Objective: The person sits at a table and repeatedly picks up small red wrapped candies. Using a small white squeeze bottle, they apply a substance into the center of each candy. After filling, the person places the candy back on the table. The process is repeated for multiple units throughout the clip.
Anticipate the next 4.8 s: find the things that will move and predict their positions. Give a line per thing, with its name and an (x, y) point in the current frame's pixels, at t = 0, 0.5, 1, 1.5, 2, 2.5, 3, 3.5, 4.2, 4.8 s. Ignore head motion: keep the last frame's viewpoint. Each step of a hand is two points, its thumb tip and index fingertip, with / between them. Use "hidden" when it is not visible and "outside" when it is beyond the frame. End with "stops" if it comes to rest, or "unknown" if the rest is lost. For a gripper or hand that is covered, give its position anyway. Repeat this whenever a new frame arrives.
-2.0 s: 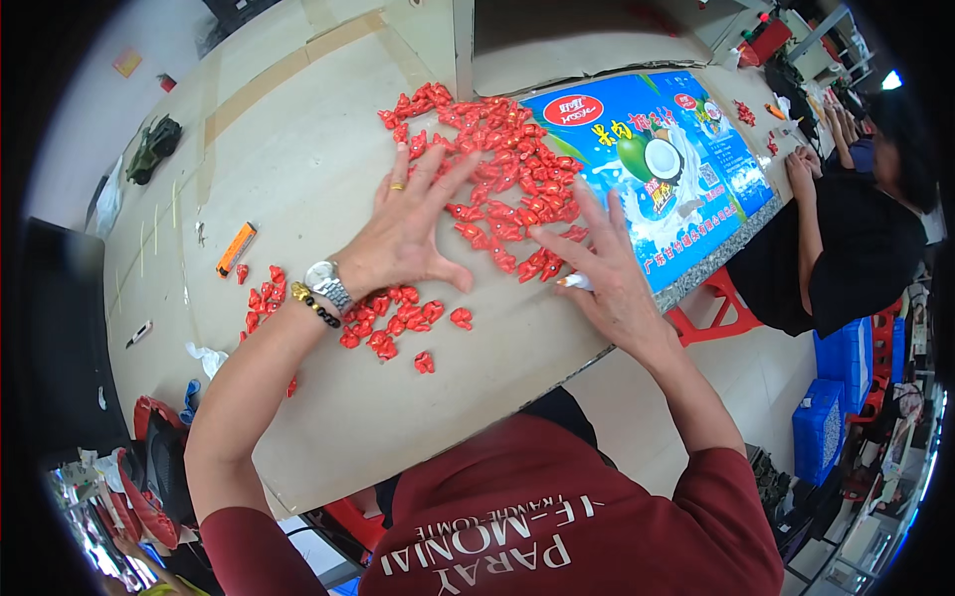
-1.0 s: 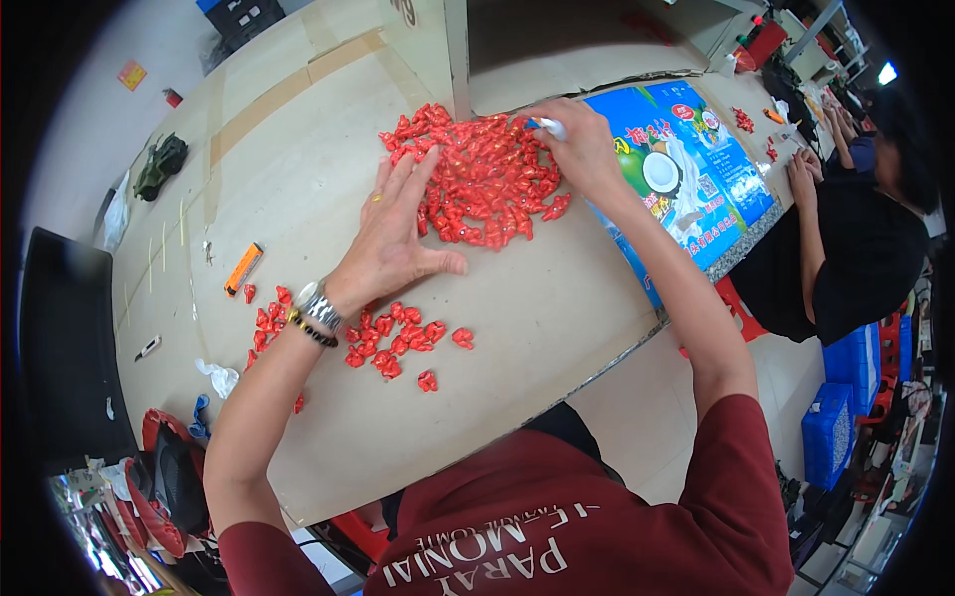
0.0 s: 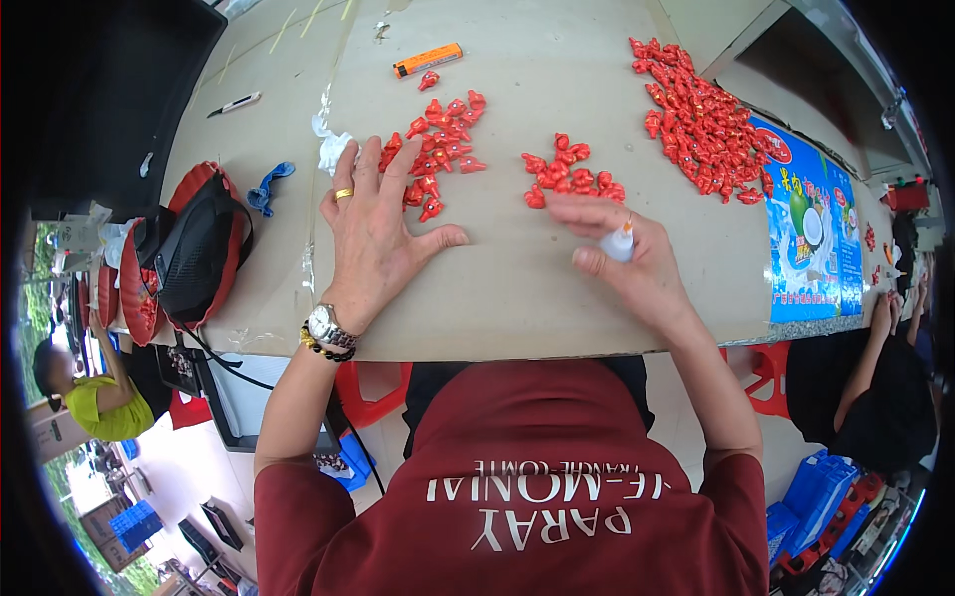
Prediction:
white squeeze bottle with orange nozzle: (618, 244) (679, 241) (688, 264) (688, 262) (681, 264) (688, 276) (695, 294) (670, 303) (658, 304) (658, 311)
handful of red candies: (422, 194) (442, 192) (453, 214) (509, 246) (555, 287) (565, 303) (563, 316) stops
small red candy piece: hidden hidden hidden (534, 227) (567, 251) (567, 254) (571, 266) (565, 272) (571, 279) (573, 274)
left hand: (463, 236)/(414, 143) (467, 216)/(448, 159) (461, 220)/(455, 177) (471, 177)/(526, 197) (540, 232)/(578, 225) (548, 253)/(577, 243) (554, 264)/(578, 255) (552, 267)/(581, 260) (556, 272)/(587, 269) (557, 268)/(585, 267)
right hand: (573, 260)/(558, 215) (628, 238)/(620, 193) (635, 253)/(634, 213) (638, 254)/(652, 210) (655, 278)/(678, 224) (662, 297)/(703, 247) (696, 310)/(721, 279) (655, 324)/(689, 300) (641, 319)/(665, 307) (636, 333)/(667, 323)

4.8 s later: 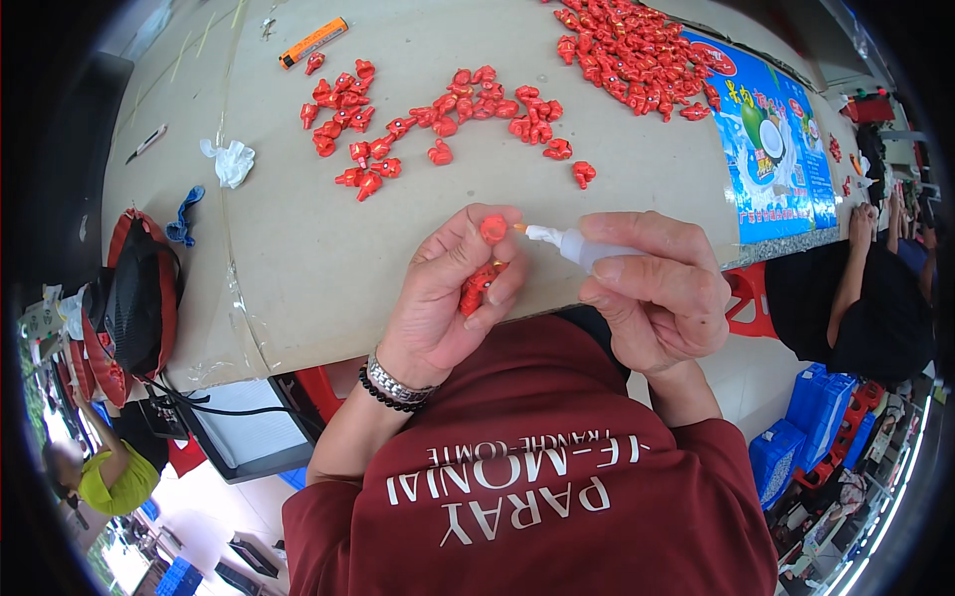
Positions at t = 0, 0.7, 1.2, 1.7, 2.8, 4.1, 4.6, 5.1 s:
left hand: (473, 225)/(507, 217) (472, 226)/(496, 230) (480, 225)/(494, 221) (483, 225)/(499, 215) (482, 230)/(487, 213) (481, 221)/(496, 205) (478, 220)/(512, 229) (483, 223)/(519, 234)
right hand: (575, 283)/(607, 265) (563, 283)/(594, 264) (569, 284)/(595, 277) (565, 287)/(588, 281) (564, 279)/(589, 273) (570, 297)/(603, 284) (564, 294)/(598, 278) (561, 296)/(597, 275)

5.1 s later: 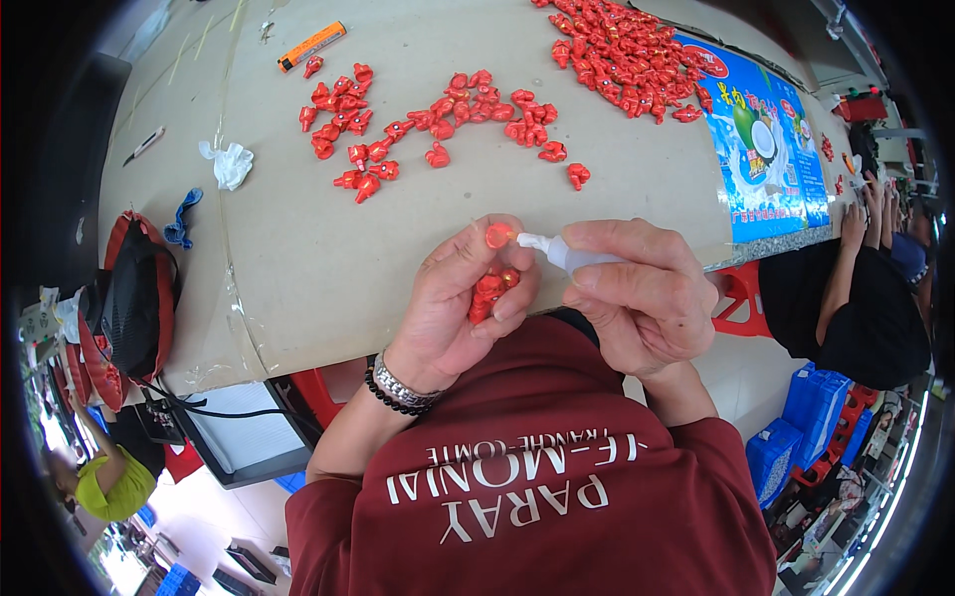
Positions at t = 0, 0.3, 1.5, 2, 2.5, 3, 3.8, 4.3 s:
white squeeze bottle with orange nozzle: (576, 255) (577, 252) (600, 183) (616, 241) (608, 252) (607, 262) (588, 274) (588, 235)
handful of red candies: (488, 292) (487, 291) (461, 296) (469, 293) (458, 281) (460, 281) (460, 278) (462, 269)
small red candy piece: (498, 235) (498, 233) (484, 230) (500, 246) (508, 257) (512, 261) (509, 259) (512, 238)
small red candy piece: (577, 174) (577, 174) (576, 173) (547, 231) (531, 248) (527, 254) (522, 254) (526, 232)
left hand: (480, 224)/(516, 235) (476, 221)/(513, 230) (460, 233)/(487, 226) (483, 247)/(497, 238) (496, 263)/(499, 254) (503, 266)/(504, 259) (496, 255)/(497, 261) (499, 233)/(499, 236)
right hand: (558, 294)/(593, 273) (549, 291)/(582, 272) (579, 186)/(595, 169) (549, 242)/(543, 213) (540, 258)/(551, 238) (532, 271)/(542, 244) (521, 270)/(533, 249) (526, 240)/(539, 222)

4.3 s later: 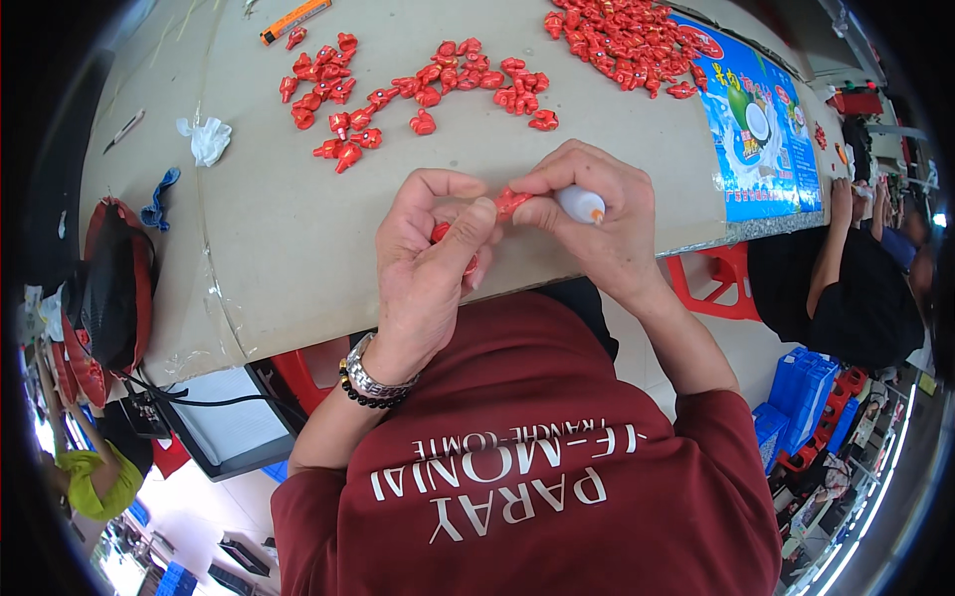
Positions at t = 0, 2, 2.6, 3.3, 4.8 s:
white squeeze bottle with orange nozzle: (582, 204) (571, 219) (550, 221) (698, 146) (559, 203)
handful of red candies: (448, 238) (431, 241) (429, 237) (463, 234) (466, 263)
small red candy piece: (501, 206) (486, 210) (484, 210) (633, 129) (638, 125)
small red candy piece: (516, 201) (504, 213) (499, 214) (645, 129) (653, 127)
left hand: (488, 199)/(488, 203) (470, 205)/(481, 215) (472, 211)/(468, 193) (439, 172)/(496, 167) (433, 190)/(485, 197)
right hand: (516, 209)/(530, 190) (499, 237)/(507, 198) (506, 223)/(515, 200) (658, 136)/(666, 121) (597, 224)/(592, 190)

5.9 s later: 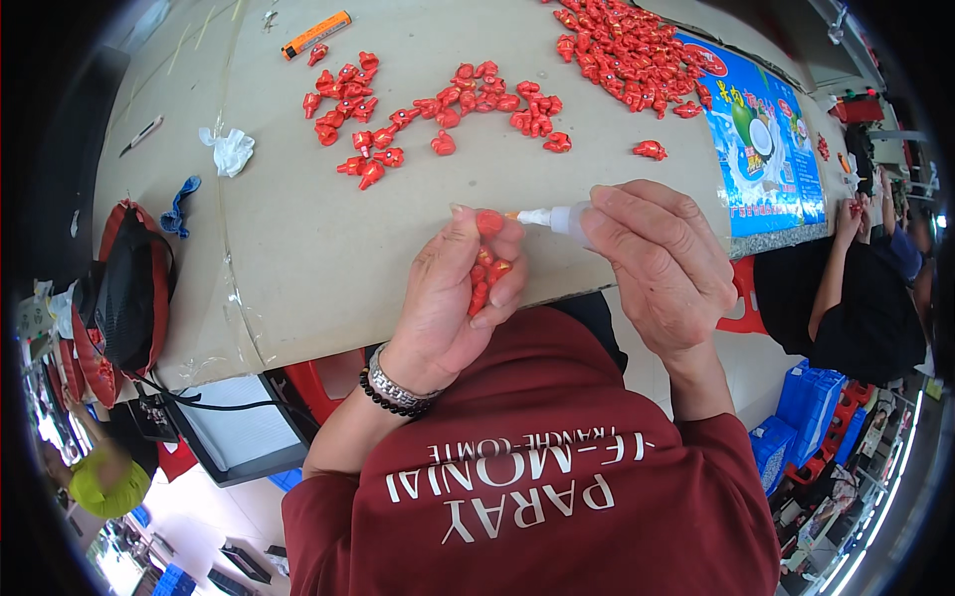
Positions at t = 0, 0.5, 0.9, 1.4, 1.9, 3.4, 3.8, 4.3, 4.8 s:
white squeeze bottle with orange nozzle: (575, 221) (587, 220) (585, 223) (584, 221) (589, 225) (583, 148) (583, 196) (613, 190) (613, 202)
handful of red candies: (485, 280) (478, 275) (473, 285) (474, 286) (457, 246) (456, 291) (442, 260) (456, 270) (457, 267)
small red candy piece: (488, 222) (489, 215) (489, 216) (493, 218) (491, 221) (465, 225) (478, 221) (494, 224) (500, 227)
small red candy piece: (557, 143) (557, 143) (557, 143) (557, 143) (557, 143) (554, 142) (554, 161) (553, 191) (546, 200)
left hand: (451, 206)/(508, 233) (451, 203)/(504, 214) (463, 211)/(502, 203) (473, 217)/(502, 205) (486, 226)/(492, 212) (447, 230)/(468, 216) (469, 231)/(480, 214) (475, 229)/(493, 218) unknown
right hand: (607, 249)/(603, 213) (617, 240)/(618, 213) (618, 245)/(616, 218) (617, 243)/(614, 213) (621, 248)/(619, 221) (572, 148)/(578, 137) (596, 183)/(583, 171) (564, 186)/(560, 177) (555, 202)/(558, 188)

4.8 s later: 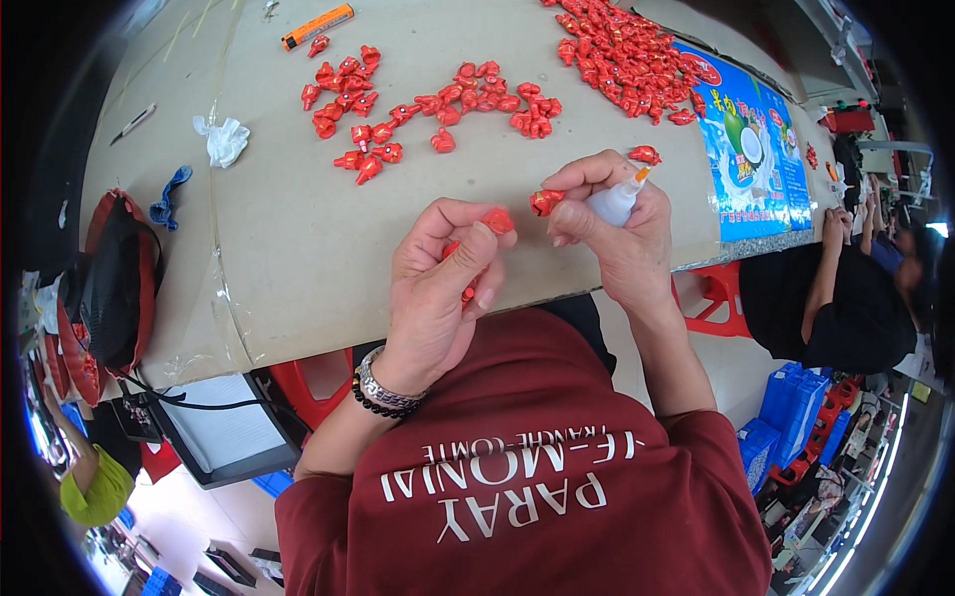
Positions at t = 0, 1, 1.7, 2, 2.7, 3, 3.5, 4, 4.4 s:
white squeeze bottle with orange nozzle: (612, 204) (615, 245) (605, 281) (601, 287) (591, 296) (589, 305) (588, 305) (601, 247) (599, 268)
handful of red candies: (456, 265) (459, 259) (454, 266) (458, 270) (467, 277) (468, 281) (469, 280) (455, 253) (451, 265)
small red candy piece: (500, 226) (510, 232) (508, 241) (509, 247) (515, 255) (516, 260) (516, 258) (512, 232) (503, 243)
small red candy piece: (546, 201) (530, 222) (526, 237) (524, 244) (526, 252) (527, 257) (527, 256) (527, 230) (521, 243)
right hand: (555, 203)/(558, 189) (546, 232)/(551, 210) (539, 250)/(552, 237) (535, 252)/(552, 241) (528, 255)/(547, 253) (532, 257)/(544, 260) (532, 257)/(545, 258) (538, 238)/(542, 212) (532, 249)/(545, 229)

